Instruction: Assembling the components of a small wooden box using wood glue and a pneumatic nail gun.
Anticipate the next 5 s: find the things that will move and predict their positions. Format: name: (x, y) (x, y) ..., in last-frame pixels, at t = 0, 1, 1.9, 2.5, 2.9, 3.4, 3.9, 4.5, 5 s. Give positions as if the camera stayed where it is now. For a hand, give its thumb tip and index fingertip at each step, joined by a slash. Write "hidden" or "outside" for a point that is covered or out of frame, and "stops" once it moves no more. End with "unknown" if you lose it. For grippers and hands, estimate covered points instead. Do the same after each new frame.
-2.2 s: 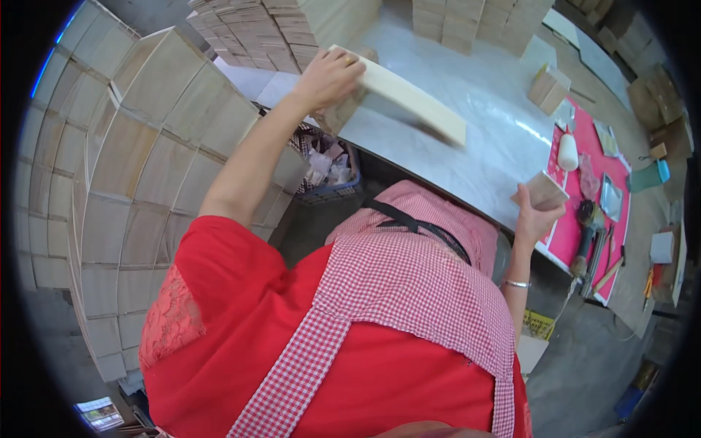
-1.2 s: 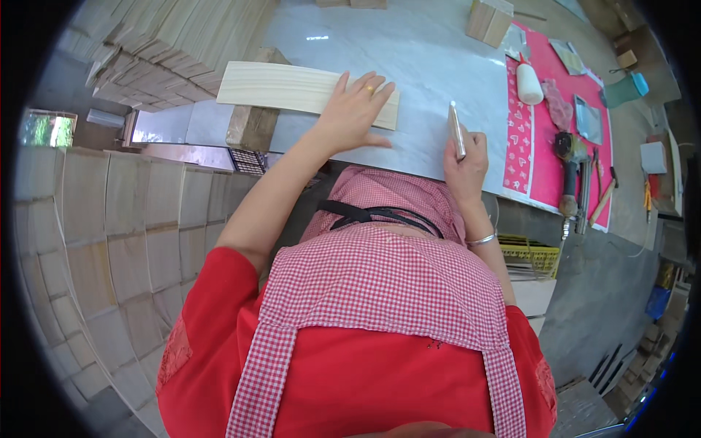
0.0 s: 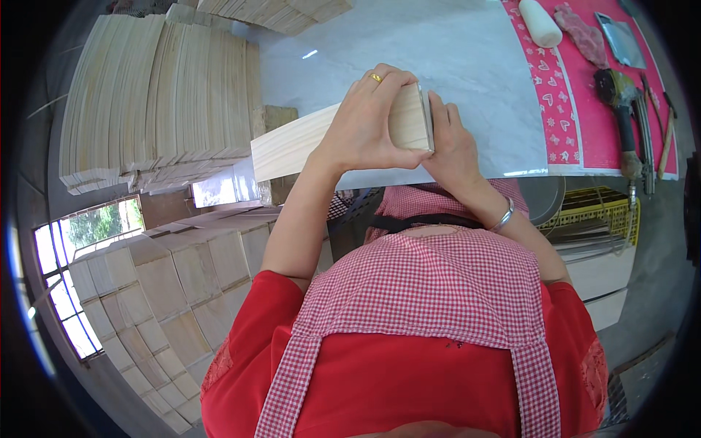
small square wooden piece: (428, 119) (429, 121) (431, 120) (431, 121) (425, 121) (428, 121) (431, 124) (431, 118) (434, 133)
pneumatic nail gun: (624, 113) (624, 113) (624, 113) (624, 113) (624, 113) (624, 113) (624, 113) (624, 113) (622, 95)
crumpled pink rag: (582, 35) (582, 35) (582, 35) (582, 35) (582, 35) (582, 35) (582, 35) (574, 28) (540, 54)
left hand: (419, 146)/(413, 83) (417, 148)/(413, 83) (418, 150)/(413, 84) (419, 148)/(411, 83) (415, 151)/(407, 86) (411, 149)/(406, 87) (414, 151)/(410, 86) (419, 147)/(409, 83) (431, 138)/(419, 78)
right hand: (423, 141)/(434, 93) (422, 142)/(433, 94) (429, 156)/(436, 86) (456, 197)/(449, 140) (422, 162)/(431, 135) (423, 156)/(425, 131) (510, 93)/(529, 65) (590, 48)/(599, 53) (616, 122)/(635, 113)

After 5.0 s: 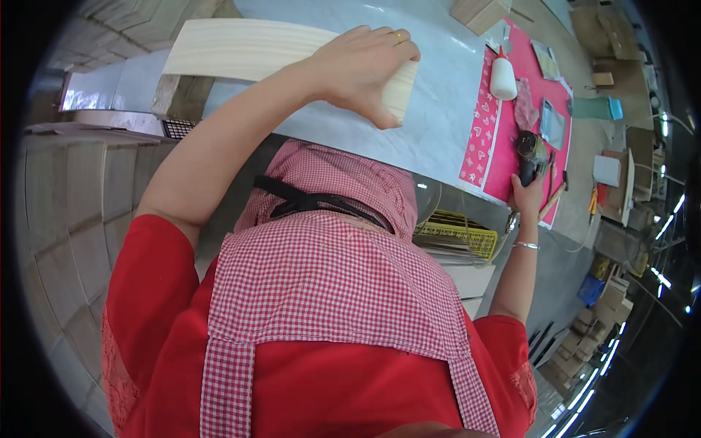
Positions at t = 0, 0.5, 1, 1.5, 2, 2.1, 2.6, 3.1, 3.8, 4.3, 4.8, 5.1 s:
long grooved wooden board: (294, 53) (288, 45) (286, 51) (286, 52) (287, 53) (289, 53) (286, 52) (283, 50) (359, 36) (325, 87) (327, 83) (329, 78)
small square wooden piece: (391, 110) (381, 123) (376, 123) hidden hidden hidden hidden (379, 116) hidden hidden hidden hidden
small square wooden piece: hidden hidden hidden hidden hidden hidden hidden hidden hidden (485, 17) (459, 127) (440, 122)
pneumatic nail gun: (531, 157) (528, 140) (489, 126) (485, 118) (494, 71) (494, 71) (493, 66) (545, 125) (544, 172) stops
left hand: (387, 113)/(410, 59) (386, 115)/(412, 53) (390, 116)/(399, 58) (391, 117)/(391, 66) (393, 120)/(391, 58) (391, 120)/(390, 60) unknown
right hand: (514, 171)/(533, 172) (517, 162)/(525, 160) (482, 160)/(498, 131) (481, 155)/(492, 123) (493, 104)/(499, 78) (493, 104)/(499, 79) (492, 99)/(497, 75) (533, 149)/(543, 135) (521, 106)/(546, 107) (461, 8)/(503, 30) (447, 134)/(451, 131) (423, 131)/(450, 110)

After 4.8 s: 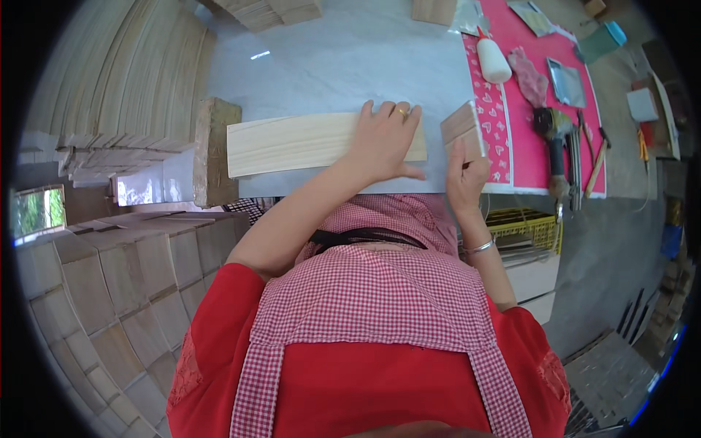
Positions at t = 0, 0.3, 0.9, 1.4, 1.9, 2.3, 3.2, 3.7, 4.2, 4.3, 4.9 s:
small square wooden piece: (463, 131) (444, 136) (428, 132) (415, 129) (417, 129) (430, 130) (440, 130) (433, 128) stops
left hand: (419, 166)/(417, 112) (410, 163)/(411, 106) (410, 158)/(414, 96) stops
right hand: (453, 144)/(458, 139) (429, 149)/(445, 120) unknown

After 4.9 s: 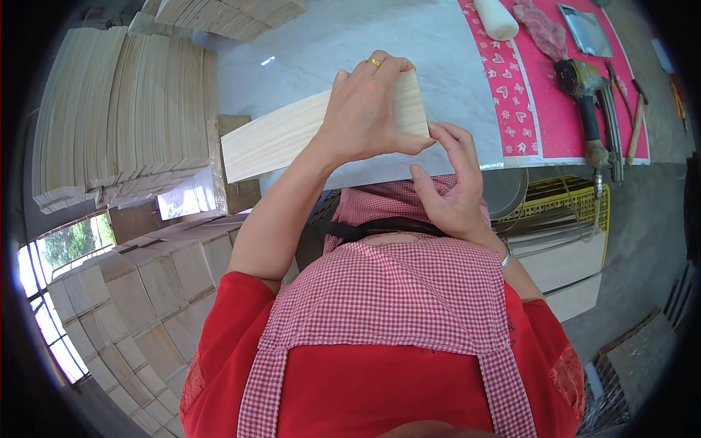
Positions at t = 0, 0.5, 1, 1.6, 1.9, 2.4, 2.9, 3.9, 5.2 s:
long grooved wooden board: (323, 126) (322, 127) (321, 122) (316, 116) (316, 118) (316, 121) (315, 122) (306, 123) (388, 131)
small square wooden piece: hidden hidden hidden (249, 178) (249, 178) (249, 178) (250, 180) (248, 181) (274, 156)
small square wooden piece: (424, 106) (423, 106) (416, 126) (409, 145) (409, 145) (408, 146) (409, 143) (412, 136) (441, 120)
pneumatic nail gun: (586, 101) (586, 101) (587, 94) (577, 96) (504, 116) (477, 120) (426, 77) (479, 46) (448, 165)
white glue bottle with red nozzle: (495, 18) (495, 18) (495, 18) (495, 18) (495, 18) (495, 18) (495, 18) (495, 18) outside
left hand: (421, 140)/(407, 71) (419, 137)/(408, 71) (429, 132)/(414, 68) (433, 136)/(418, 66) (432, 135)/(417, 67) (432, 134)/(417, 69) (434, 132)/(399, 76) (409, 114)/(365, 60) (412, 151)/(395, 108)
right hand: (419, 171)/(432, 125) (402, 136)/(423, 72) (587, 119)/(615, 105) (583, 114)/(591, 110) (544, 149)/(541, 101) (541, 152)/(527, 102) (505, 94)/(511, 59) (547, 70)/(555, 48) (544, 2)/(544, 5)

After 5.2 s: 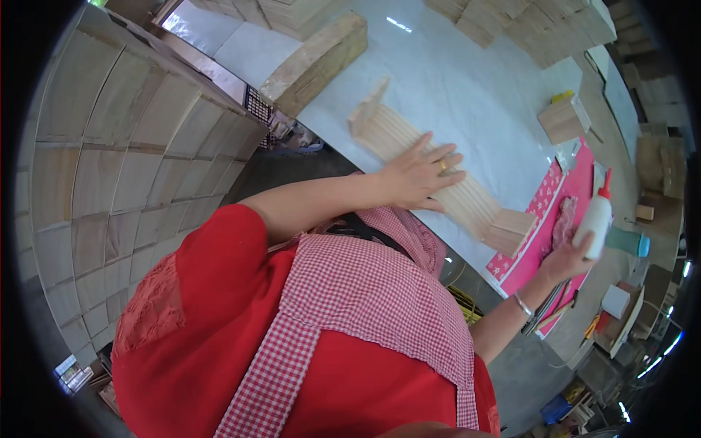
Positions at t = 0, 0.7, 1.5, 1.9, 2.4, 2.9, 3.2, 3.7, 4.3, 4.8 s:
long grooved wooden board: (438, 178) (455, 180) (455, 180) (443, 168) (433, 157) (437, 161) stops
small square wooden piece: (369, 107) (391, 111) (391, 111) (391, 100) (370, 74) (369, 84) stops
small square wooden piece: (509, 232) (520, 227) (520, 227) (514, 223) (508, 219) stops
white glue bottle with red nozzle: (594, 222) (455, 171) (475, 131) (503, 168) (539, 290) (543, 277) (554, 259) (544, 286) (549, 189) (563, 201)
left hand: (441, 208)/(461, 173) (461, 201)/(479, 171) (459, 208)/(477, 166) (453, 206)/(473, 166) (423, 179)/(448, 145) (420, 179)/(447, 144) (420, 179)/(447, 144) (421, 178)/(445, 144) outside unknown
right hand: (592, 229)/(588, 225) (442, 187)/(491, 156) (461, 143)/(507, 121) (502, 180)/(536, 165) (546, 303)/(562, 290) (545, 283)/(566, 275) (555, 264)/(574, 261) (548, 295)/(561, 289) (551, 191)/(559, 199) (565, 234)/(570, 234)

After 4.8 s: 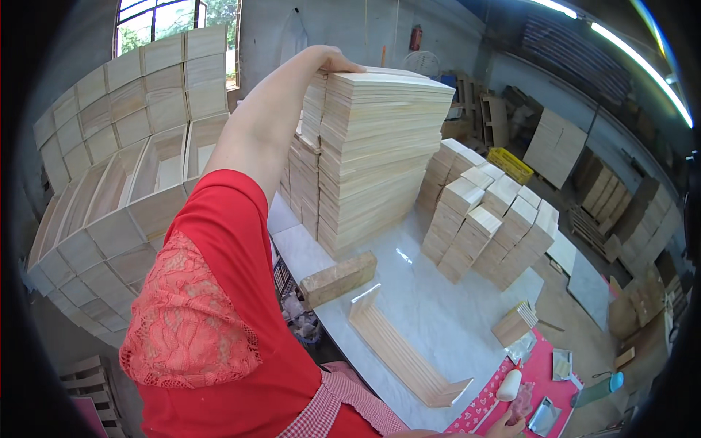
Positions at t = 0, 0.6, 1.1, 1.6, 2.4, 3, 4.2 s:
small square wooden piece: (451, 393) (451, 393) (451, 393) (443, 387) (431, 378) (429, 379) (437, 378)
long grooved wooden board: (383, 72) (472, 61) (472, 334) (434, 338) (408, 338) stops
left hand: (366, 76)/(341, 70) (427, 53)/(413, 21) (428, 312)/(444, 300) (453, 397)/(496, 361) (420, 387)/(458, 359) stops
right hand: (514, 407)/(521, 407) (522, 385)/(529, 381) (510, 398)/(511, 386) (471, 391)/(481, 378) (412, 394)/(453, 370) (412, 393)/(447, 369) (404, 411)/(435, 391)

